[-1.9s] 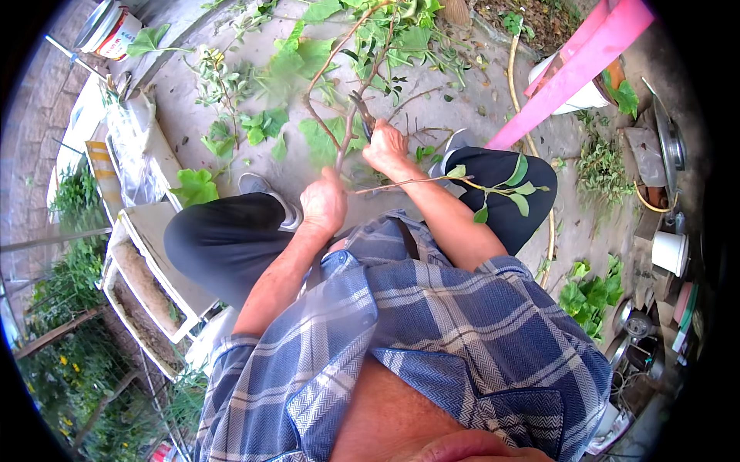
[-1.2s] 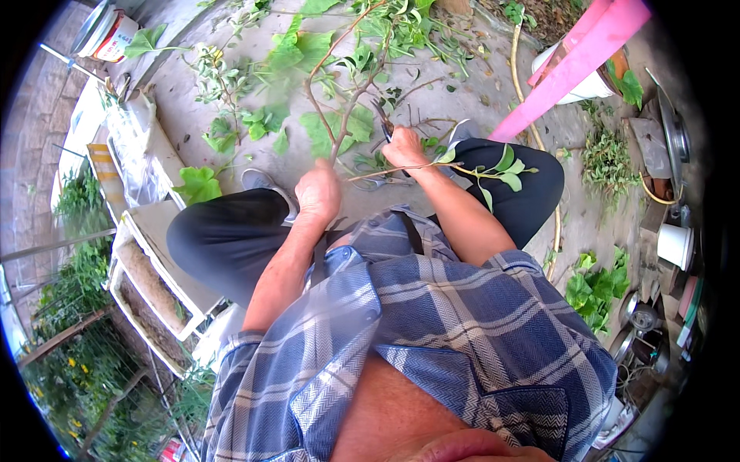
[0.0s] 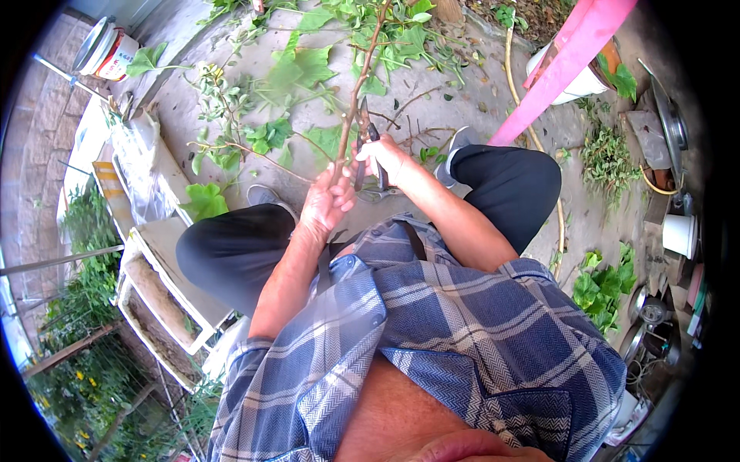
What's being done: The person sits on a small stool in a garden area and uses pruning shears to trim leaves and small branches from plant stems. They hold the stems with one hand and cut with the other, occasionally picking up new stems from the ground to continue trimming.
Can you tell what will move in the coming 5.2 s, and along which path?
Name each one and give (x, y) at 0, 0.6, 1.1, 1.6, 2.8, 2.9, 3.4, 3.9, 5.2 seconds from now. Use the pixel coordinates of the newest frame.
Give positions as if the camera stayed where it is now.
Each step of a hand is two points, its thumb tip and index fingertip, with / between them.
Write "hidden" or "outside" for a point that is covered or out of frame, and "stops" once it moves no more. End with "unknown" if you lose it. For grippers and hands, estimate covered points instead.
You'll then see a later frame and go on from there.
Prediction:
pruning shears: (369, 139) (394, 135) (413, 117) (412, 120) (427, 122) (425, 117) (431, 95) (415, 122) (384, 139)
long forked woody branch: (356, 95) (361, 96) (360, 106) (344, 105) (272, 103) (271, 102) (295, 123) (294, 142) (295, 144)
left hand: (329, 163)/(348, 170) (330, 164)/(344, 173) (336, 172)/(339, 183) (292, 173)/(300, 182) (180, 182)/(185, 189) (176, 186)/(182, 192) (186, 187)/(196, 194) (190, 190)/(199, 199) (222, 181)/(228, 190)
right hand: (360, 153)/(355, 147) (386, 154)/(392, 159) (406, 139)/(412, 142) (402, 132)/(404, 136) (417, 140)/(424, 141) (419, 136)/(426, 129) (431, 119)/(441, 107) (420, 145)/(424, 138) (388, 160)/(390, 155)

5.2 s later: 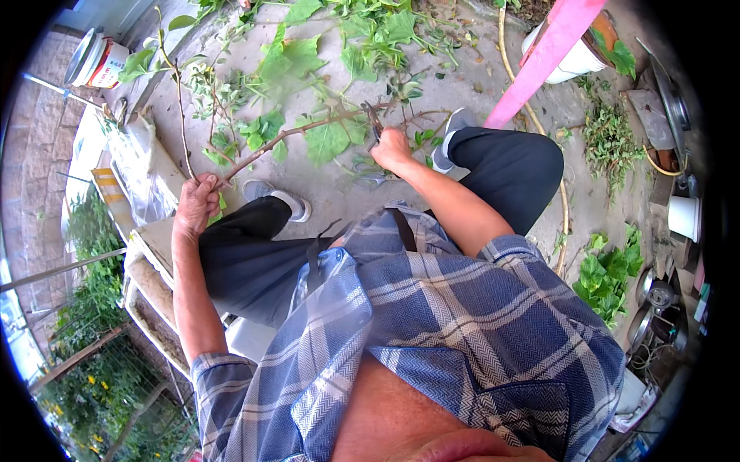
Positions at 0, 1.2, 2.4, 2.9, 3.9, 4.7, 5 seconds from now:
pruning shears: (376, 124) (370, 139) (365, 144) (358, 141) (365, 122) (373, 121) (373, 121)
long forked woody branch: (283, 135) (277, 136) (283, 134) (286, 132) (288, 118) (299, 118) (298, 118)
left hand: (213, 177)/(220, 185) (212, 169)/(218, 180) (219, 163)/(225, 173) (220, 164)/(227, 174) (216, 169)/(222, 176) (223, 170)/(233, 175) (225, 172)/(234, 176)
right hand: (381, 145)/(383, 140) (383, 151)/(383, 145) (378, 159)/(379, 154) (377, 155)/(376, 150) (360, 141)/(356, 131) (366, 137)/(367, 134) (368, 136)/(371, 135)

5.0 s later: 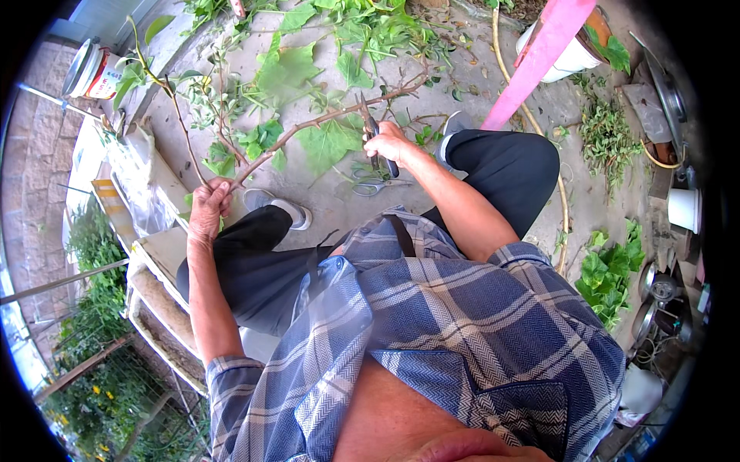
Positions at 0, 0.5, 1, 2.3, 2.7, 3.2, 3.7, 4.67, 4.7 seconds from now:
pruning shears: (371, 128) (362, 134) (352, 154) (395, 158) (359, 166) (354, 160) (366, 166) (380, 189) (381, 188)
long forked woody branch: (296, 127) (282, 124) (261, 125) (227, 170) (233, 165) (248, 164) (266, 164) (293, 171) (294, 171)
left hand: (226, 183)/(234, 186) (204, 173)/(205, 176) (221, 142)/(227, 136) (160, 182)/(175, 180) (173, 175)/(191, 176) (188, 173)/(205, 174) (206, 170)/(221, 171) (247, 164)/(253, 164) (250, 163)/(255, 163)
right hand: (366, 143)/(369, 142) (360, 154)/(356, 143) (344, 169)/(340, 158) (397, 177)/(403, 175) (364, 190)/(362, 183) (357, 182)/(348, 171) (360, 186)/(362, 180) (375, 209)/(382, 208) (376, 209)/(384, 208)

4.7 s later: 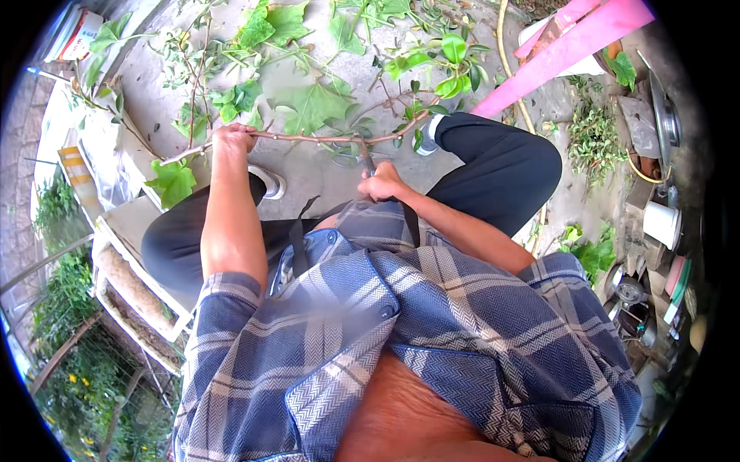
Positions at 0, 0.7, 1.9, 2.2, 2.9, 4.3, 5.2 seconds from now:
pruning shears: (367, 163) (373, 122) (393, 134) (360, 129) (339, 138) stops
long forked woody branch: (272, 136) (238, 95) (203, 87) (220, 82) (229, 67) stops
bunch of cut leafy twigs: hidden hidden (398, 64) (398, 64) (398, 64) (418, 59) (389, 58)
left hand: (224, 127)/(230, 127) (179, 97)/(194, 98) (207, 64)/(210, 74) (224, 61)/(223, 69) (299, 73)/(295, 73) (352, 66)/(350, 64) (389, 67)/(385, 71)
right hand: (360, 185)/(368, 184) (363, 149)/(366, 145) (381, 147)/(386, 151) (355, 143)/(368, 147) (412, 115)/(421, 125) (432, 79)/(446, 75) (380, 85)/(384, 80)

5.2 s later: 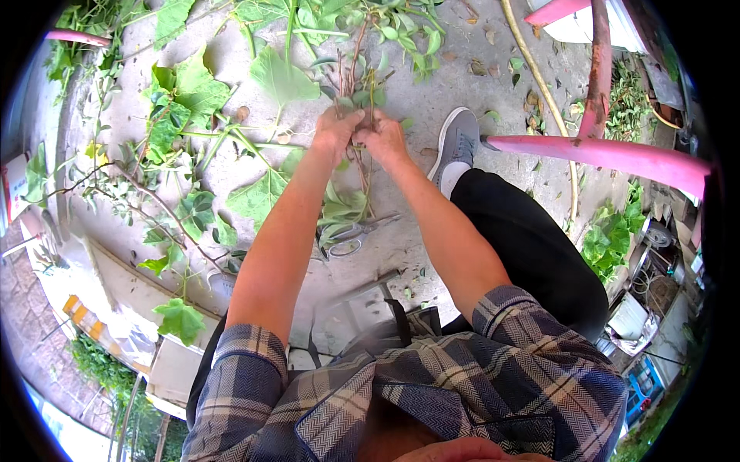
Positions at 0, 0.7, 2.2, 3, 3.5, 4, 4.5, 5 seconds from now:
bunch of cut leafy twigs: (358, 106) (207, 178) (659, 325) (655, 195) (640, 133) stops
left hand: (363, 110)/(357, 111) (234, 221)/(246, 188) (159, 327)/(196, 285) (213, 245)/(236, 241) (222, 257)/(243, 253) (227, 264)/(248, 267) (251, 318)/(270, 316) unknown
right hand: (357, 134)/(361, 118) (287, 293)/(264, 202) (657, 394)/(668, 381) (696, 238)/(693, 239) (595, 236)/(595, 231) (662, 230)/(658, 226) (687, 238)/(699, 221) (269, 453)/(223, 448)

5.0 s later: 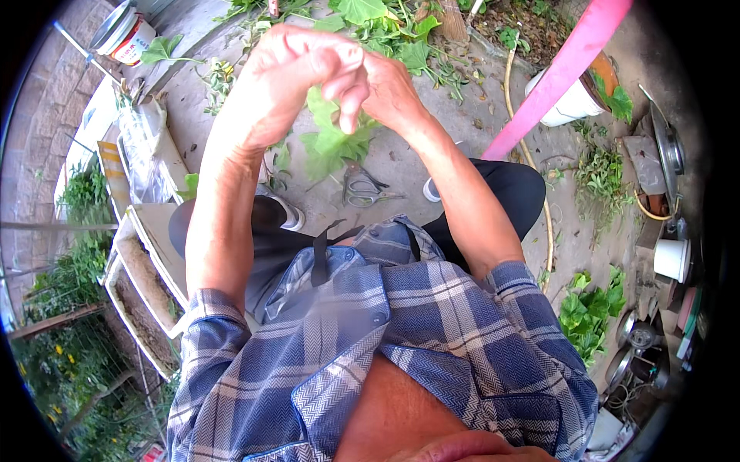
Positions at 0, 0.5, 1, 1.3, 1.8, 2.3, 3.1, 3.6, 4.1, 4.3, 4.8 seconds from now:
pruning shears: (356, 179) (356, 179) (356, 179) (356, 179) (356, 179) (356, 179) (356, 179) (356, 179) (356, 184) (361, 190) (362, 131)
long forked woody branch: (256, 99) (256, 99) (256, 99) (256, 99) hidden hidden (264, 119) (272, 119) (296, 103) (302, 92) (274, 78)
vine stem with large green leaf: (335, 129) (358, 162) (372, 144) (417, 157) (575, 166) (569, 261) hidden hidden hidden hidden hidden
left hand: (353, 43)/(322, 97) (328, 102)/(318, 74) (300, 131)/(296, 125) (275, 139)/(277, 140) (286, 141)/(289, 141) (286, 143)/(291, 144) (268, 162)/(263, 168) (289, 153)/(291, 156) (315, 125)/(318, 127) (315, 129)/(320, 132) (287, 137)/(287, 141)
right hand: (343, 86)/(345, 58) (394, 48)/(389, 54) (422, 69)/(418, 73) (462, 63)/(457, 66) (673, 169)/(667, 166) (572, 287)/(570, 291) (387, 174)/(388, 172) (374, 194)/(375, 183) (384, 197)/(381, 193) (382, 190)/(382, 191) (396, 152)/(398, 153)

